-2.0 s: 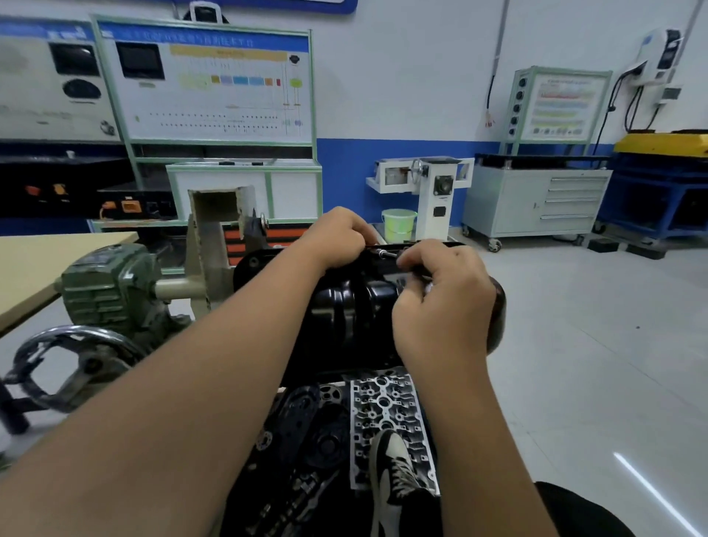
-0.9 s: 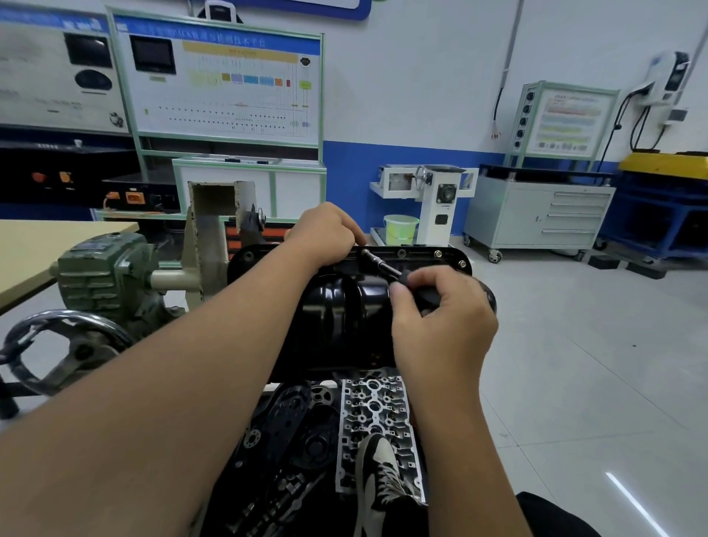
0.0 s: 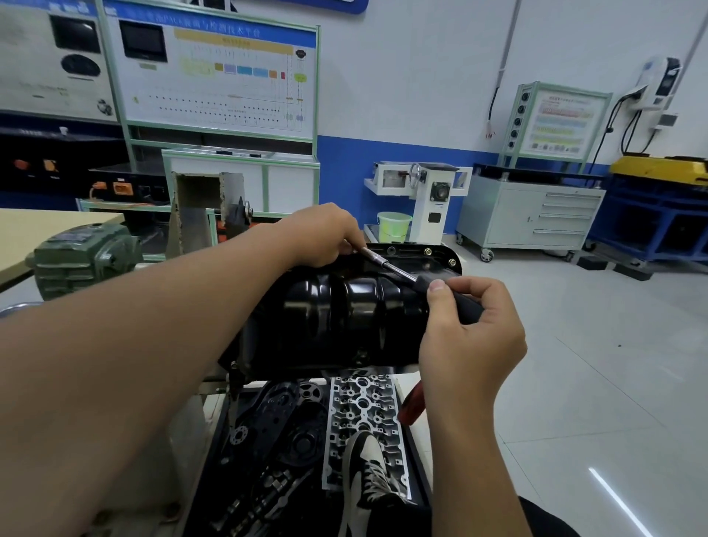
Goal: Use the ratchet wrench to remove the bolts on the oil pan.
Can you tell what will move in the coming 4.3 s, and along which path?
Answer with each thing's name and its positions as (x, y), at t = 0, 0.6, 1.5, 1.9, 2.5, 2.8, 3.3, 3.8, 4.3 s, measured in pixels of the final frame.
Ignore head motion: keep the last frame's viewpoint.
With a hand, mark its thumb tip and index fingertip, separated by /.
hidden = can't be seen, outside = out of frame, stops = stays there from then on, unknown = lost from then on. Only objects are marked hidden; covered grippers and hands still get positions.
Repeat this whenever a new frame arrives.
black-handled socket driver: (427, 287) (434, 286) (439, 289) stops
right hand: (439, 281)/(443, 286) (450, 287)/(455, 293) (457, 290)/(463, 296) (459, 291)/(465, 300) stops

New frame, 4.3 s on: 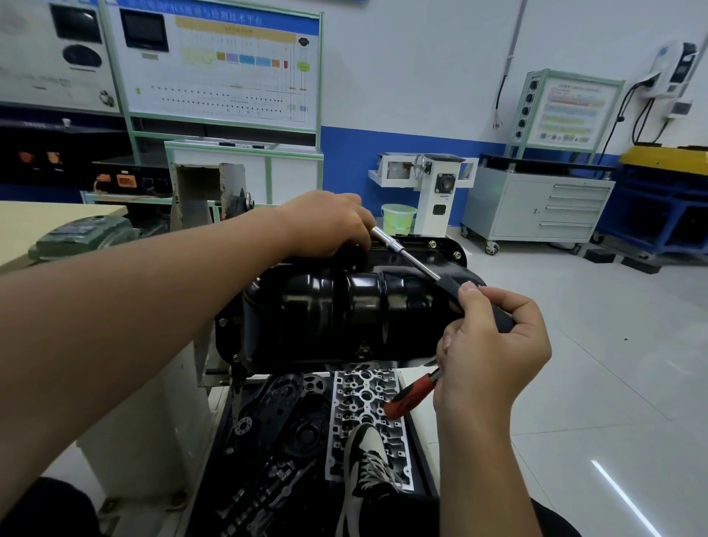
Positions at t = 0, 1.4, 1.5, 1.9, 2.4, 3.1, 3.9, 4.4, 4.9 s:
black-handled socket driver: (446, 283) (452, 284) (451, 285) (439, 282) (437, 281) (457, 275) (487, 267) (485, 266) (506, 268)
red-handled ratchet wrench: (424, 385) (425, 386) (423, 386) (410, 381) (406, 378) (415, 378) (459, 379) (473, 380) hidden
left hand: (350, 236)/(371, 248) (352, 240)/(364, 247) (352, 240)/(364, 245) (352, 245)/(362, 244) (351, 245)/(356, 247) (310, 207)/(327, 209) (395, 236)/(408, 233) (373, 234)/(400, 244) (475, 278)/(511, 259)
right hand: (463, 288)/(472, 298) (470, 292)/(478, 303) (467, 292)/(478, 303) (454, 288)/(463, 296) (454, 288)/(464, 297) (475, 278)/(490, 288) (500, 264)/(508, 266) (489, 263)/(496, 265) (483, 264)/(505, 240)

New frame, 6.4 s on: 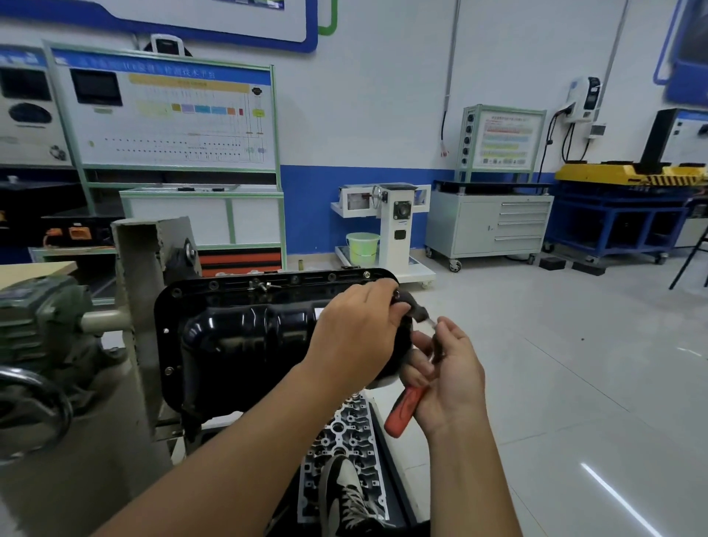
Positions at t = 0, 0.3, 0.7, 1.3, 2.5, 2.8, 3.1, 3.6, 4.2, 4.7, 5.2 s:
black-handled socket driver: (407, 303) (344, 248) (349, 269) (368, 301) (394, 305) stops
red-handled ratchet wrench: (413, 393) (412, 392) (411, 391) (396, 397) (400, 387) (393, 390) (412, 384) (392, 386) (403, 386) (419, 378) (405, 378)
left hand: (399, 303)/(390, 294) (332, 234)/(331, 226) (345, 274)/(343, 259) (366, 313)/(362, 298) (376, 295)/(398, 298) (391, 304)/(405, 308) (384, 304)/(403, 306) (395, 305)/(401, 305) (393, 302)/(402, 308) (391, 302)/(402, 308) (400, 310)/(404, 305)
right hand: (433, 325)/(433, 318) (426, 330)/(420, 334) (418, 323)/(406, 321) (390, 322)/(391, 326) (420, 322)/(422, 315) (405, 321)/(413, 321) (427, 315)/(434, 315) (409, 317)/(417, 319) (413, 317)/(424, 321) (413, 318)/(419, 319) (404, 321)/(425, 327)

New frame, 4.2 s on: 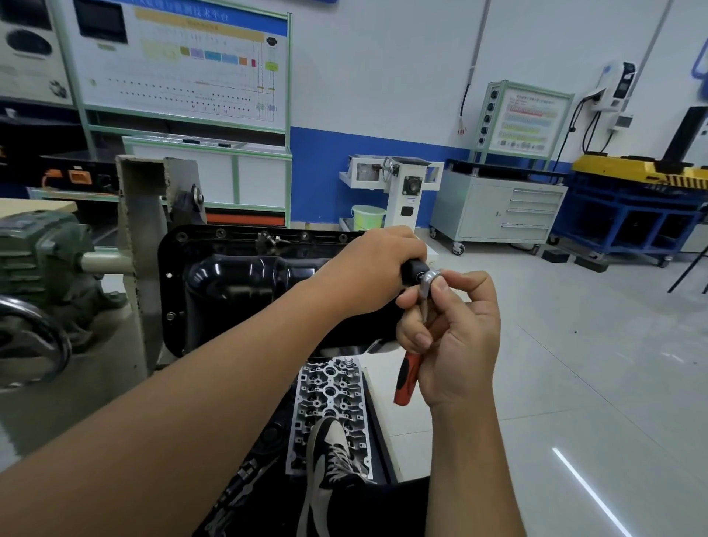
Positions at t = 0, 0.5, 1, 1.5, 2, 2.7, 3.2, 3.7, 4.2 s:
black-handled socket driver: (412, 269) (411, 270) (412, 268) (411, 269) (434, 263) (420, 266) (420, 267) (415, 271) (421, 269)
red-handled ratchet wrench: (415, 348) (433, 340) (418, 340) (406, 343) (445, 274) (394, 317) (468, 287) (484, 221) (481, 224)
left hand: (408, 265)/(417, 272) (406, 266)/(416, 273) (415, 274)/(419, 270) (414, 269)/(420, 272) (429, 267)/(437, 263) (412, 265)/(417, 267) (412, 270)/(409, 263) (412, 267)/(413, 264) (406, 262)/(401, 271)
right hand: (432, 280)/(444, 284) (432, 280)/(440, 280) (422, 282)/(445, 289) (427, 274)/(430, 283) (429, 253)/(436, 268) (402, 316)/(405, 347) (459, 289)/(462, 267) (426, 240)/(428, 235) (442, 236)/(456, 216)

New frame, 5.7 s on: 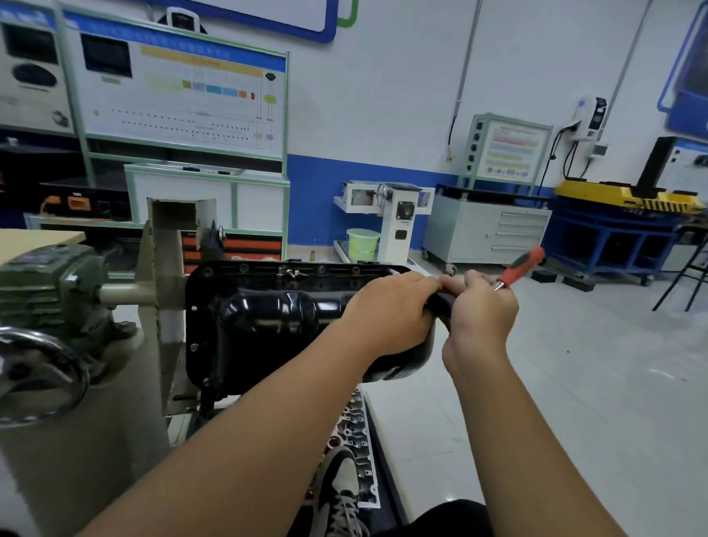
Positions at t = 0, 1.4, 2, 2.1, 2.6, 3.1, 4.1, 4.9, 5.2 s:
black-handled socket driver: (439, 303) (447, 291) (456, 312) (455, 315) (445, 315) stops
red-handled ratchet wrench: (509, 276) (515, 276) (545, 332) (544, 340) (531, 338) (531, 337) (529, 342) stops
left hand: (429, 302)/(439, 288) (375, 265)/(393, 262) (385, 268)/(398, 275) (387, 269)/(396, 273) (389, 263)/(398, 269) (389, 266)/(397, 275) (389, 267)/(396, 276) (388, 268)/(399, 275) (392, 269)/(396, 270)
right hand: (463, 278)/(463, 275) (472, 293)/(469, 292) (477, 329)/(476, 327) (473, 331)/(472, 329) (460, 328)/(462, 328) stops

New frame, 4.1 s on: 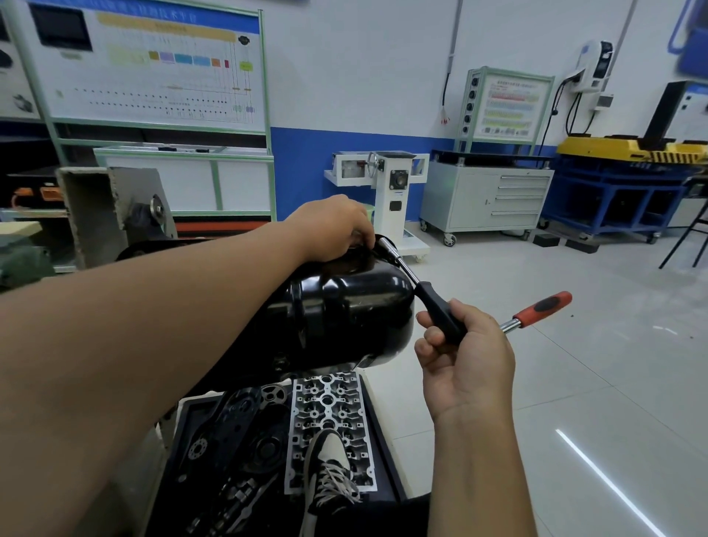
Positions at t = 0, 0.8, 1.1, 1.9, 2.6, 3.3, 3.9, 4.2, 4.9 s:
black-handled socket driver: (426, 292) (425, 292) (425, 293) (424, 295) (427, 296) (407, 268) (404, 261) (396, 259) (412, 272)
red-handled ratchet wrench: (527, 317) (526, 318) (525, 318) (524, 320) (530, 317) (507, 232) (496, 212) (390, 218) (512, 259)
left hand: (362, 236)/(372, 247) (361, 238)/(374, 245) (365, 238)/(371, 240) (365, 239)/(373, 246) (362, 238)/(372, 237) (350, 234)/(369, 234) (354, 237)/(372, 240) (364, 241)/(392, 240) (405, 281)/(403, 268)
right hand: (444, 306)/(444, 307) (444, 307)/(442, 306) (441, 307)/(441, 305) (442, 309)/(442, 306) (443, 310)/(446, 310) (423, 278)/(432, 276) (417, 267)/(431, 263) (411, 273)/(404, 266) (460, 246)/(482, 228)

